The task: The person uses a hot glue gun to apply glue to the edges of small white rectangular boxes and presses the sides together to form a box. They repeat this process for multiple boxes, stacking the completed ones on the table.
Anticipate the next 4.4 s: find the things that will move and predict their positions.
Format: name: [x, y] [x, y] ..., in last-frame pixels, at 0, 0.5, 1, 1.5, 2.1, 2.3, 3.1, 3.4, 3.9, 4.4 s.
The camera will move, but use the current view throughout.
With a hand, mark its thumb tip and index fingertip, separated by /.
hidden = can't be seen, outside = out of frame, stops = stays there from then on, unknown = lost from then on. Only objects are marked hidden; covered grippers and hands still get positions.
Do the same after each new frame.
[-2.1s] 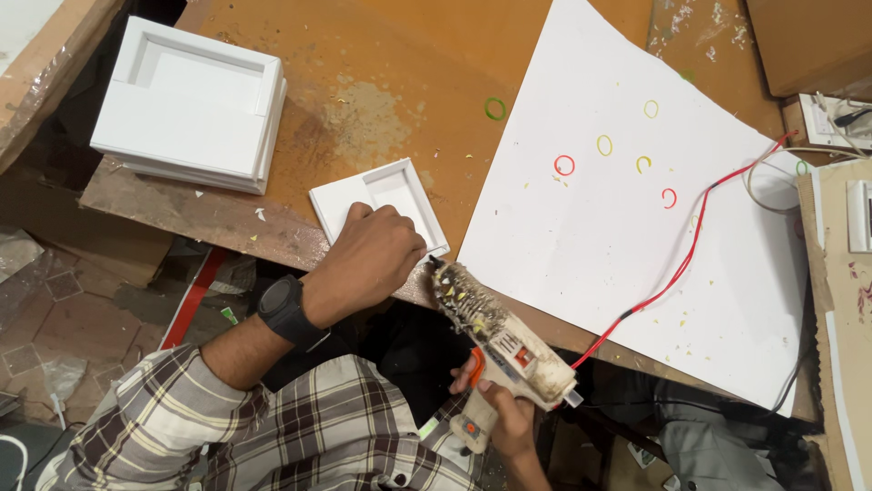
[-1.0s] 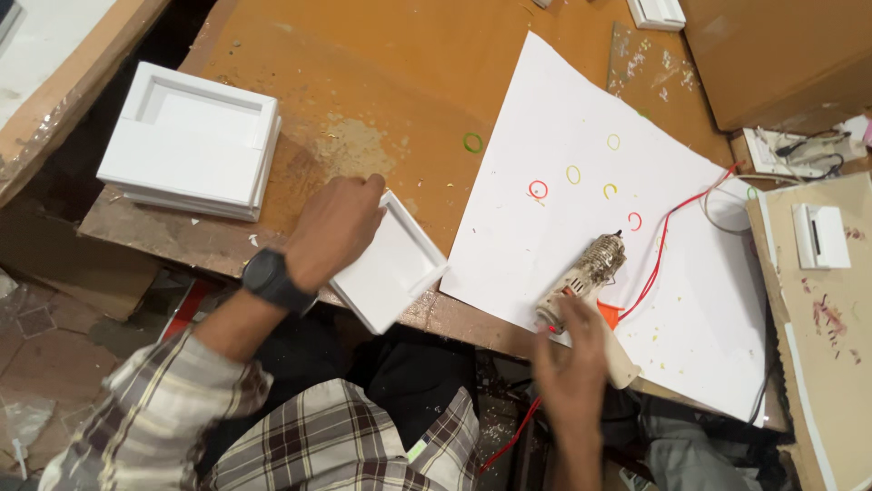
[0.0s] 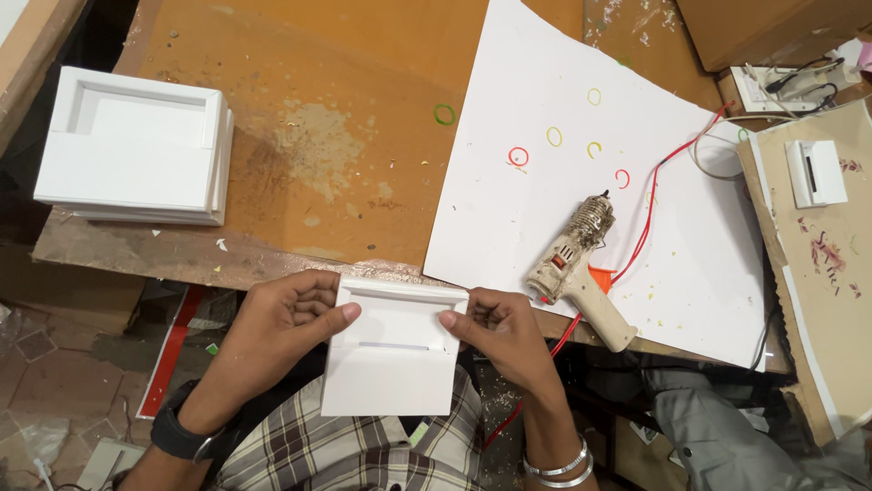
small white rectangular box: [394, 346] [391, 347] [389, 345] [391, 345] [385, 328] [380, 325] [373, 312] [379, 310] [346, 333] [330, 221]
left hand: [353, 310]/[354, 295] [351, 305]/[350, 292] [346, 306]/[349, 296] [345, 313]/[348, 289] [344, 306]/[352, 282] [342, 308]/[345, 272] [330, 282]/[331, 246] [333, 283]/[334, 247] [324, 276]/[342, 247] [349, 208]/[385, 180]
right hand: [444, 318]/[466, 337] [450, 308]/[454, 328] [449, 311]/[447, 327] [452, 315]/[450, 323] [440, 324]/[441, 306] [444, 331]/[458, 278] [464, 330]/[466, 313] [426, 336]/[431, 343] [489, 326]/[475, 336] [449, 301]/[442, 313]

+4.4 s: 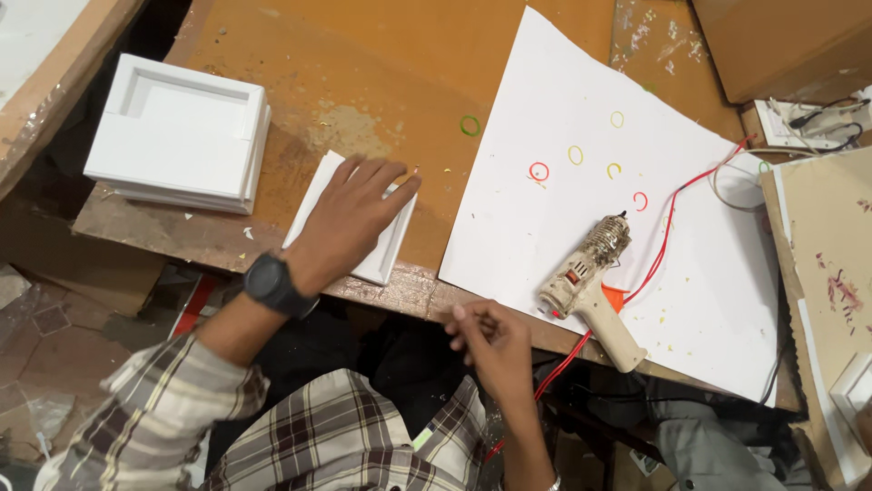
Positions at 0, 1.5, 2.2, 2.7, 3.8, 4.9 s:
small white rectangular box: [354, 220] [349, 224] [345, 226] [338, 226] [360, 243] [389, 251]
left hand: [373, 209]/[411, 184] [404, 201]/[395, 207] [380, 272]/[374, 268] [384, 280]/[375, 268] [389, 316]/[388, 284] [345, 313]/[342, 256]
right hand: [463, 308]/[454, 319] [408, 221]/[403, 230] [404, 222]/[402, 230] [407, 195]/[408, 208] [418, 266]/[412, 265] [465, 293]/[459, 283]

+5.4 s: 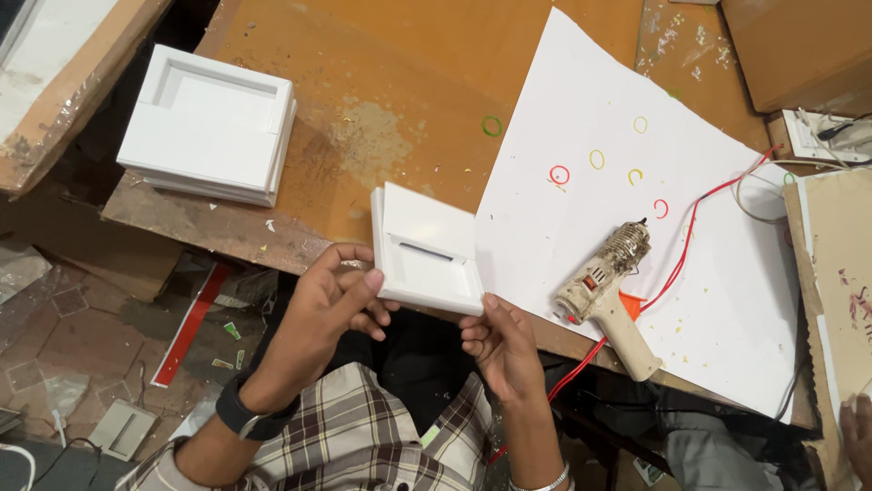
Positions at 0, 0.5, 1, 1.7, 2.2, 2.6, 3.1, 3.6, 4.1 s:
hot glue gun: [604, 285] [604, 285] [604, 285] [604, 285] [604, 285] [601, 286] [486, 335] [471, 334] [533, 337]
small white rectangular box: [426, 251] [451, 277] [438, 268] [450, 232] [430, 233] [416, 244] [392, 244] stops
left hand: [373, 275]/[379, 264] [423, 314]/[407, 324] [377, 264]/[375, 298] [342, 250]/[345, 271] [486, 286]/[469, 219] [414, 288]/[424, 240] [374, 255]/[382, 237] stops
right hand: [494, 298]/[472, 304] [488, 316]/[472, 309] [490, 331]/[482, 325] [430, 344]/[417, 339] [565, 316]/[630, 289] [559, 318]/[621, 287] [479, 370]/[458, 341] [465, 378]/[449, 373] [521, 379]/[503, 366]

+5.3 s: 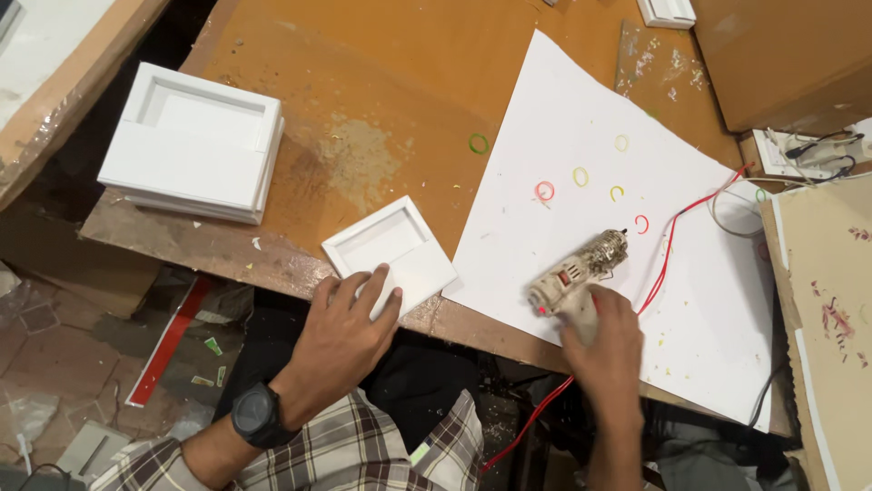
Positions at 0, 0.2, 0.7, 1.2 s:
left hand: [387, 328]/[392, 293] [373, 324]/[388, 293] [364, 325]/[386, 296] [366, 305]/[349, 272]
right hand: [564, 320]/[590, 288] [470, 325]/[480, 285] [417, 315]/[455, 255] [437, 289]/[458, 261]

